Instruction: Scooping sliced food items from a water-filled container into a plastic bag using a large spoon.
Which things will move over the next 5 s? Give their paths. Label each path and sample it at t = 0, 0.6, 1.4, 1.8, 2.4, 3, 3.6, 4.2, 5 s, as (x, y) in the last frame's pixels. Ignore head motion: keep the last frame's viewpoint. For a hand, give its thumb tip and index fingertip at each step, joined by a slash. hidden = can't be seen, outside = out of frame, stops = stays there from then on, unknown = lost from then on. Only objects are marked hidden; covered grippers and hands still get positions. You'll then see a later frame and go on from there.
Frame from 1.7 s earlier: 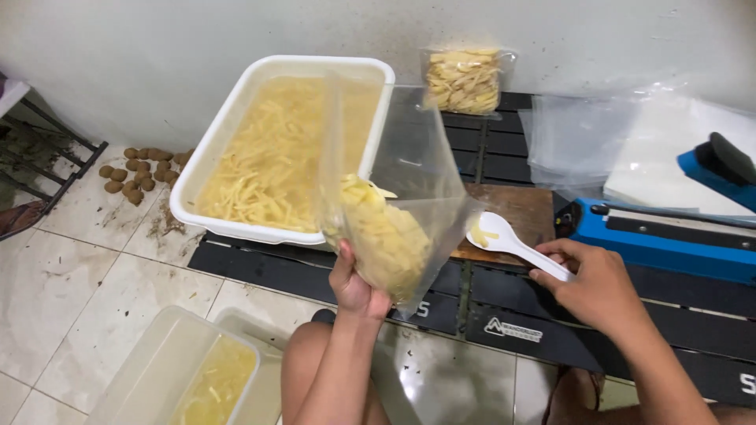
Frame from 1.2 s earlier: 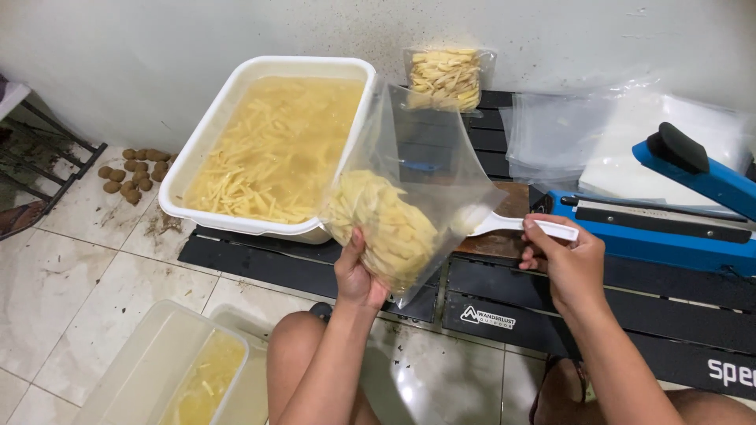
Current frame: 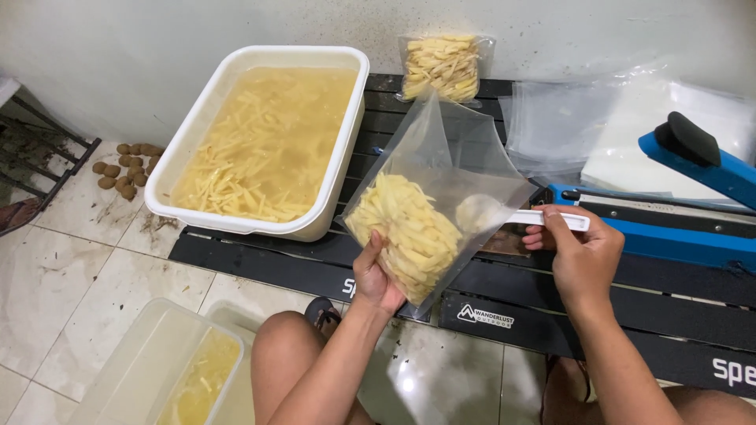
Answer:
clear plastic bag of potato strips: (425, 213) (436, 221) (457, 237) (456, 240) (458, 240) (457, 239) (458, 239) (460, 242) (466, 244)
large white plastic spoon: (517, 216) (611, 190) (556, 249) (548, 271) (548, 274) (559, 266) (570, 261) (574, 257) (572, 267)
spoonful of potato strips: (471, 215) (539, 188) (478, 259) (474, 264) hidden hidden hidden hidden hidden
left hand: (377, 227)/(404, 206) (391, 244)/(412, 219) (420, 271)/(423, 235) (415, 271)/(421, 236) (412, 269)/(421, 237) (417, 265)/(423, 237) (413, 265)/(425, 241) (415, 268)/(426, 241) (418, 264)/(434, 243)
right hand: (551, 212)/(538, 208) (684, 192)/(683, 196) (608, 231)/(592, 232) (593, 260)/(574, 265) (594, 269)/(571, 271) (618, 260)/(595, 256) (635, 267)/(608, 257) (637, 260)/(609, 253) (638, 276)/(615, 264)

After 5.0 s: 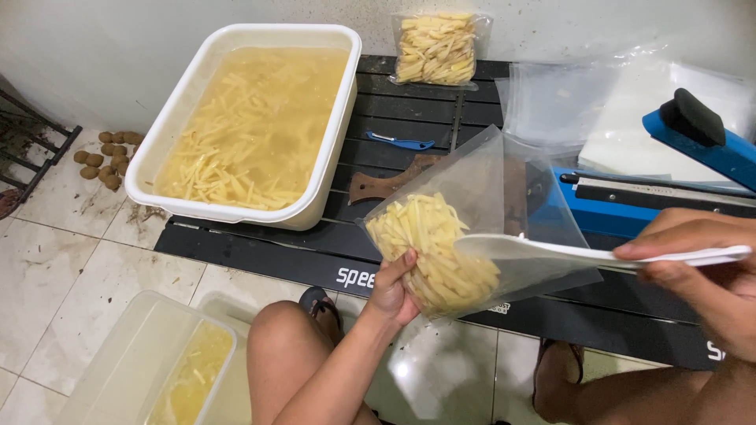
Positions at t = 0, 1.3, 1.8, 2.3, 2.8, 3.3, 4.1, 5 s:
clear plastic bag of potato strips: (463, 231) (478, 234) (476, 238) (413, 236) (164, 197) (98, 212) (101, 215) (109, 211)
large white plastic spoon: (575, 253) (572, 263) (650, 248) (502, 217) (360, 188) (235, 179) (303, 100) (277, 151)
left hand: (415, 253)/(431, 231) (431, 276)/(433, 227) (432, 281)/(435, 229) (354, 296)/(351, 234) (169, 257)/(180, 210) (121, 274)/(134, 230) (123, 278)/(140, 233) (129, 273)/(149, 229)
right hand: (644, 261)/(619, 249) (638, 256)/(609, 251) (736, 256)/(731, 225) unknown

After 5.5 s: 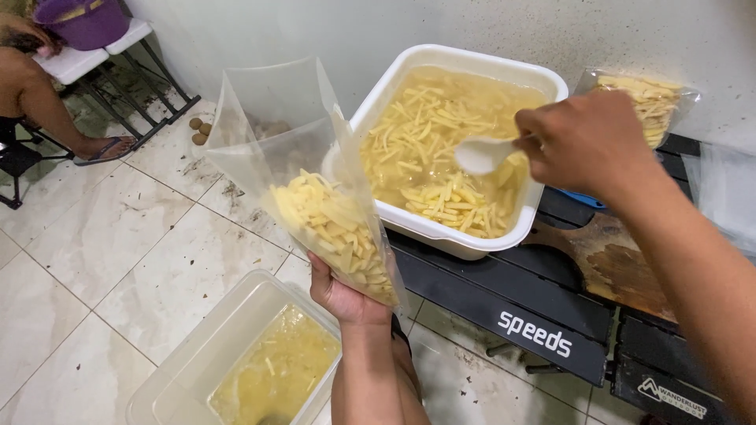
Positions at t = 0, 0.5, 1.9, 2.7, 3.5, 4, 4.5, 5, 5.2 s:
clear plastic bag of potato strips: (308, 191) (315, 191) (317, 188) (316, 189) (328, 190) stops
large white plastic spoon: (502, 149) (500, 179) (493, 179) (492, 183) (501, 212) (494, 217) (496, 196) (513, 185) (505, 202)
spoonful of potato strips: hidden hidden hidden hidden hidden hidden (446, 213) (455, 199) (455, 218)
left hand: (316, 253)/(329, 217) (321, 250)/(332, 212) (324, 250)/(336, 210) (321, 249)/(333, 211) (329, 249)/(338, 211) (331, 248)/(340, 211) stops
right hand: (526, 137)/(541, 154) (519, 169)/(539, 176) (508, 166)/(525, 176) (501, 174)/(522, 187) (520, 202)/(540, 214) (522, 202)/(543, 223) (507, 188)/(530, 198) (527, 180)/(543, 189) (521, 189)/(536, 197)

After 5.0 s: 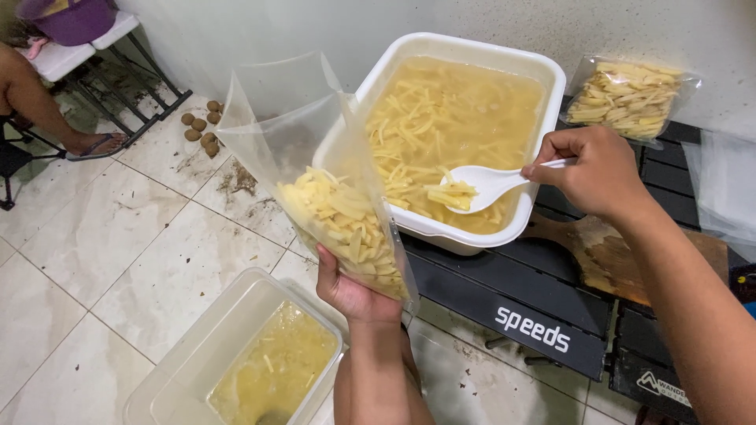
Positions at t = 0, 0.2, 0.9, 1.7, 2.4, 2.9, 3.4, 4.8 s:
clear plastic bag of potato strips: (317, 187) (319, 187) (334, 185) (375, 181) (395, 209) (573, 252) (593, 270) (664, 316)
large white plastic spoon: (510, 178) (503, 196) (501, 204) (582, 177) (708, 292) (718, 297) (723, 298) outside
spoonful of potato strips: (451, 194) (451, 213) (448, 213) (513, 175) (643, 261) (657, 265) (659, 266) outside
left hand: (324, 245)/(333, 206) (325, 245)/(336, 206) (335, 242)/(345, 205) (367, 236)/(370, 197) (410, 242)/(442, 202) (519, 301)/(523, 253) (544, 300)/(547, 267) (614, 334)/(607, 286)
right hand: (525, 173)/(542, 182) (518, 182)/(534, 190) (520, 197)/(536, 202) (603, 170)/(622, 189) (740, 296)/(753, 316) (748, 303)/outside (749, 303)/outside outside

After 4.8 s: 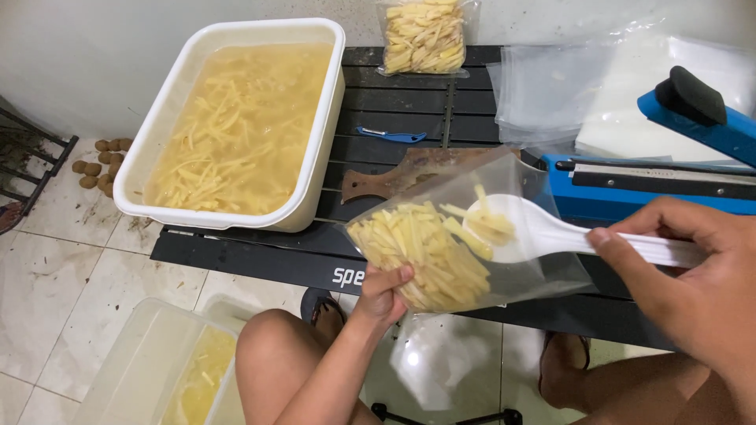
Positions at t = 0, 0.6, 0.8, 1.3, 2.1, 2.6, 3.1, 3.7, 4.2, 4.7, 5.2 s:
clear plastic bag of potato strips: (455, 240) (466, 242) (465, 241) (466, 239) (459, 230) (459, 228) (461, 229) (468, 230) (458, 226) stops
large white plastic spoon: (567, 237) (542, 237) (541, 238) (545, 242) (537, 239) (542, 243) (550, 231) (558, 230) (541, 239) (549, 236) (556, 238)
spoonful of potato strips: (484, 224) (465, 222) (462, 222) hidden hidden hidden hidden hidden hidden hidden hidden
left hand: (413, 269)/(413, 226) (425, 275)/(426, 230) (423, 272)/(424, 227) (421, 271)/(427, 229) (408, 264)/(422, 232) (403, 258)/(426, 232) (399, 255)/(431, 231) (404, 259)/(424, 220) (406, 256)/(426, 218) (399, 251)/(428, 218) (401, 251)/(429, 220)
right hand: (592, 230)/(604, 252) (557, 233)/(576, 237) (554, 242)/(569, 233) (551, 252)/(578, 222) (593, 239)/(576, 235) (611, 252)/(596, 244) (620, 238)/(604, 235) (646, 217)/(614, 212) (614, 226)/(594, 228) (628, 237)/(600, 227) (642, 257)/(610, 250)

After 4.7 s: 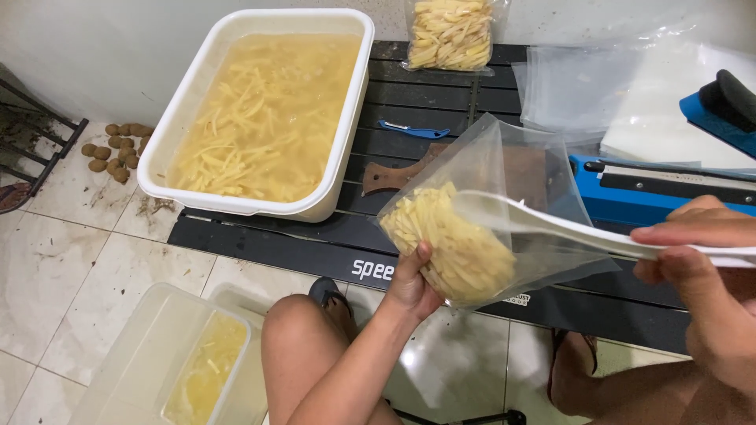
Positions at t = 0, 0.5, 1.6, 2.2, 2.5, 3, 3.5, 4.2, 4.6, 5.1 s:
clear plastic bag of potato strips: (481, 220) (484, 221) (485, 201) (463, 210) (245, 189) (92, 217) (134, 214) (125, 219) (123, 219) (112, 217)
large white plastic spoon: (585, 234) (590, 237) hidden (616, 123) (456, 145) (325, 115) (321, 124) (317, 137) (290, 117) (293, 155)
left hand: (424, 244)/(450, 214) (425, 244)/(451, 216) (447, 255)/(443, 207) (395, 285)/(415, 227) (250, 272)/(254, 221) (116, 281)/(145, 220) (115, 285)/(145, 226) (112, 282)/(142, 225) stops
right hand: (670, 237)/(639, 227) (681, 258)/(645, 251) unknown

